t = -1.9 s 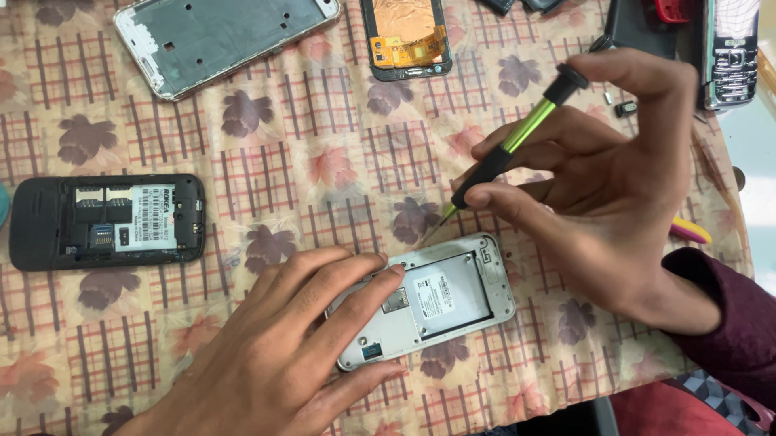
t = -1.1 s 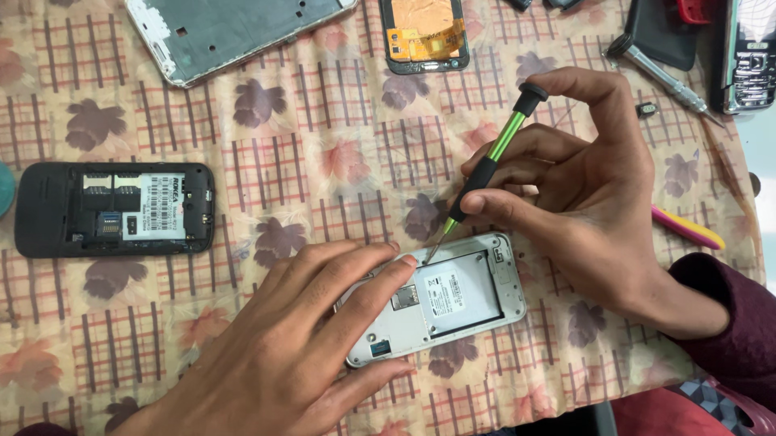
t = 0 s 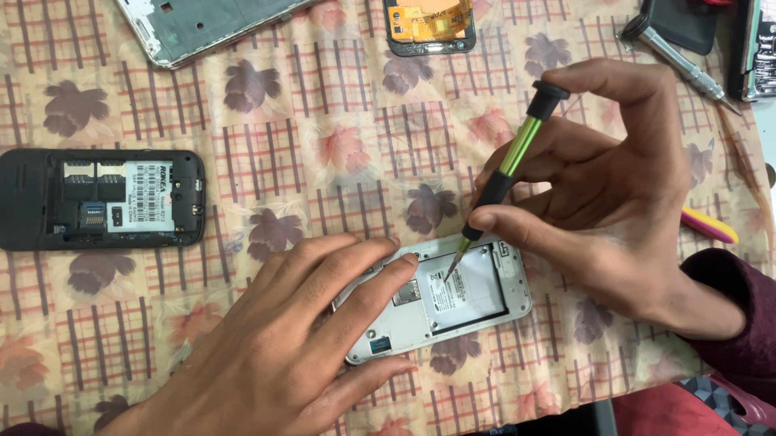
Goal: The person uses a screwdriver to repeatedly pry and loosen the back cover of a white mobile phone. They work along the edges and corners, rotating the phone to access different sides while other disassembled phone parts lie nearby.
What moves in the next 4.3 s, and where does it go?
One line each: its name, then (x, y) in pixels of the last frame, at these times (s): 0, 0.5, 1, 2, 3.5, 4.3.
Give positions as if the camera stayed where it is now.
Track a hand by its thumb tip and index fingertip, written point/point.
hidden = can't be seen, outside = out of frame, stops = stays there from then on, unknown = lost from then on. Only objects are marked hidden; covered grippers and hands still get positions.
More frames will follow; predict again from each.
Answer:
green and black screwdriver: (506, 171) (523, 136) (505, 143) (501, 196) (455, 268) (462, 263)
white phone with empty battery bay: (432, 297) (428, 295) (422, 292) (421, 296) (421, 309) (434, 305)
left hand: (403, 379)/(398, 270) (401, 377)/(400, 270) (400, 375)/(399, 267) (402, 380)/(388, 256) (404, 381)/(388, 258) (435, 435)/(379, 319)
right hand: (490, 200)/(553, 80) (507, 160)/(586, 54) (487, 171)/(559, 65) (480, 239)/(482, 169) (455, 310)/(436, 247) (453, 299)/(464, 230)

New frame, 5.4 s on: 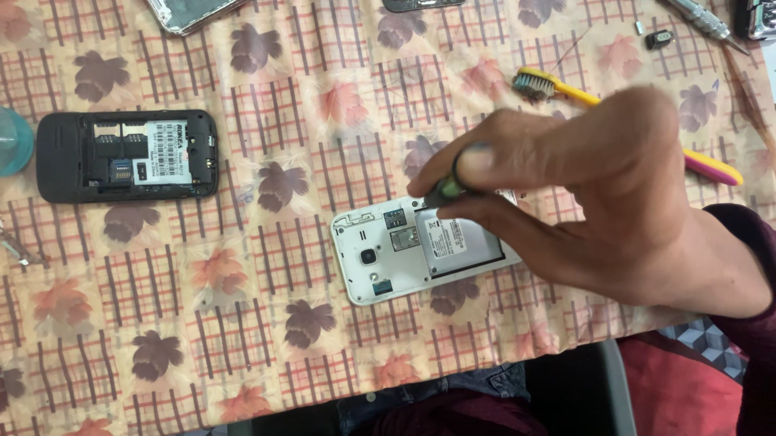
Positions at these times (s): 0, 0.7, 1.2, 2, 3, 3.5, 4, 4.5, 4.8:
green and black screwdriver: (449, 188) (445, 179) (537, 106) (554, 128) (561, 153) (567, 146) (568, 151) (565, 158) (564, 158)
left hand: (596, 379)/(554, 302) (607, 363)/(584, 304) (621, 359)/(613, 311) (608, 334)/(571, 272) (604, 334)/(566, 274) stops
right hand: (462, 211)/(444, 151) (460, 219)/(452, 139) (529, 146)/(557, 43) (555, 168)/(594, 42) (564, 187)/(628, 85) (565, 181)/(609, 81) (577, 186)/(606, 93) (563, 192)/(611, 95) (574, 195)/(619, 111)

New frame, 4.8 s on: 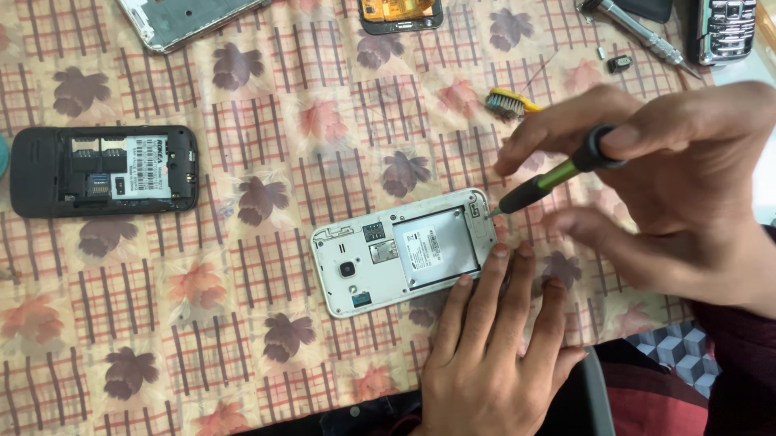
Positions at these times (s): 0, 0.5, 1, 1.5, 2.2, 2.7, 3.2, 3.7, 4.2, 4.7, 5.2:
green and black screwdriver: (547, 182) (545, 178) (551, 185) (549, 182) (574, 151) (557, 139) (542, 144) (515, 164) (522, 173) (518, 174) (530, 174)
left hand: (589, 345)/(549, 286) (606, 363)/(532, 259) (591, 336)/(512, 258) (583, 324)/(513, 256) (580, 320)/(514, 258) stops
right hand: (557, 215)/(596, 142) (545, 223)/(577, 132) (554, 223)/(583, 144) (552, 221)/(582, 137) (550, 189)/(573, 109) (540, 178)/(565, 79) (532, 183)/(566, 82) (515, 203)/(550, 101) (522, 212)/(538, 116) (526, 213)/(531, 136) (512, 212)/(549, 118)

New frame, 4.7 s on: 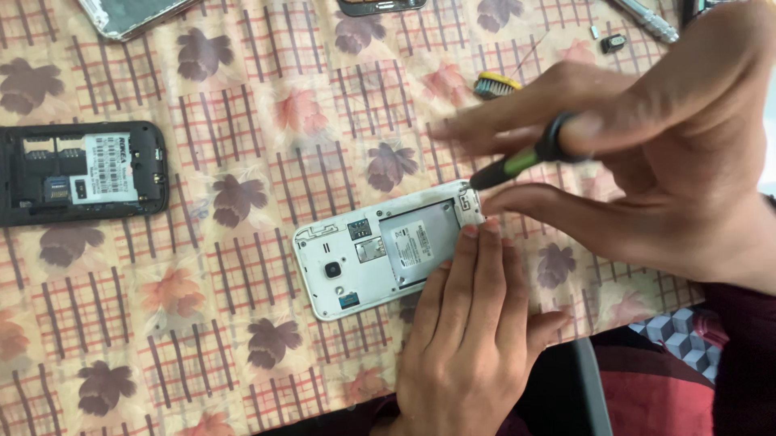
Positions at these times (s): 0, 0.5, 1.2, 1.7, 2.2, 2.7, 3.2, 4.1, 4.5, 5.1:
green and black screwdriver: (517, 163) (529, 163) (523, 177) (568, 188) (552, 213) (544, 221) (554, 241) (595, 261) (583, 260) (563, 288)
white phone with empty battery bay: (392, 249) (392, 251) (391, 248) (391, 244) (392, 241) (391, 241) (394, 238) (400, 246) (386, 233) (404, 244)
left hand: (571, 309)/(507, 247) (572, 310)/(507, 246) (453, 297)/(408, 230) (452, 291)/(422, 235) (449, 288)/(420, 234) (449, 288)/(420, 236) (452, 286)/(403, 222) (510, 340)/(470, 307) (478, 353)/(460, 309) (451, 325)/(455, 241)
right hand: (524, 204)/(531, 122) (509, 203)/(551, 102) (527, 205)/(537, 141) (555, 227)/(545, 160) (578, 199)/(531, 222) (534, 263)/(521, 214) (546, 272)/(568, 224) (553, 265)/(594, 222) (556, 271)/(548, 227) (572, 323)/(615, 302)

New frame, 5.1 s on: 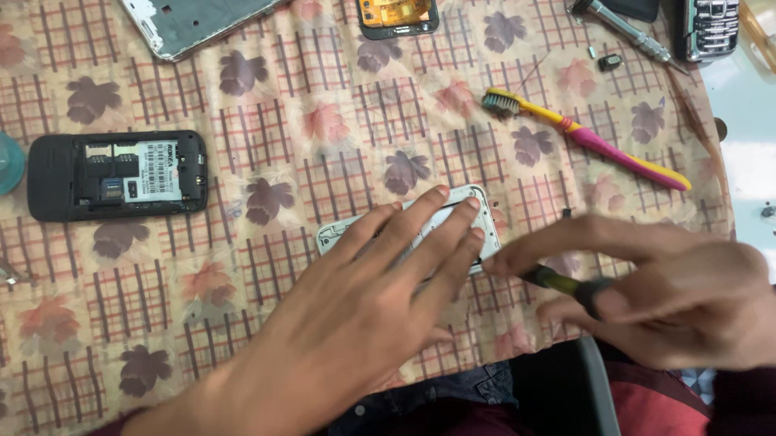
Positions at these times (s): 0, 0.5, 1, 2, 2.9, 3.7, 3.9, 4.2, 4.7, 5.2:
green and black screwdriver: (555, 281) (517, 202) (520, 195) (515, 188) (678, 44) (607, 72) (563, 73) (511, 118) (507, 109) (505, 108)
white phone with empty battery bay: (409, 247) (395, 230) (390, 221) (387, 222) (358, 204) (342, 188) (393, 267) (403, 281) stops
left hand: (453, 323)/(456, 244) (425, 281)/(457, 223) (424, 271)/(455, 227) (424, 270)/(444, 209) (413, 231)/(438, 209) (354, 197)/(354, 119) (403, 255)/(430, 215) (420, 274)/(436, 238) (418, 272)/(437, 230) (419, 273)/(437, 230)
right hand: (566, 316)/(601, 289) (514, 250)/(535, 169) (511, 237)/(549, 162) (522, 226)/(536, 154) (611, 81)/(628, 51) (557, 113)/(625, 28) (537, 117)/(656, 3) (500, 140)/(588, 60) (496, 135)/(582, 47) (494, 137)/(581, 41)

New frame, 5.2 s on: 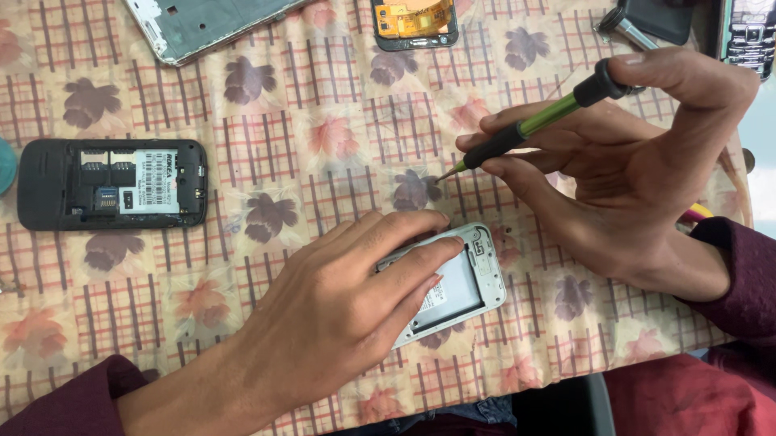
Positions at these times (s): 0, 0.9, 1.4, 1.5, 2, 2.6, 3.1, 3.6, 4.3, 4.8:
green and black screwdriver: (527, 126) (582, 191) (558, 216) (555, 215) (554, 238) (537, 239) (577, 171) (565, 168) (551, 167) (559, 224)
white phone with empty battery bay: (415, 293) (409, 295) (401, 298) (401, 296) (403, 296) (402, 297) (405, 298) (404, 299) (406, 296) (400, 299)
left hand: (429, 289)/(449, 245) (439, 307)/(432, 246) (427, 302)/(429, 283) (427, 301)/(429, 282) (418, 282)/(421, 269) (415, 282)/(420, 268) (413, 283)/(421, 267) stops
right hand: (512, 154)/(615, 63) (537, 234)/(525, 187) (523, 266)/(498, 218) (525, 267)/(498, 217) (537, 267)/(506, 235) (519, 278)/(486, 240) (538, 228)/(515, 187) (542, 223)/(521, 183) (540, 214)/(543, 113) (568, 258)/(528, 205)

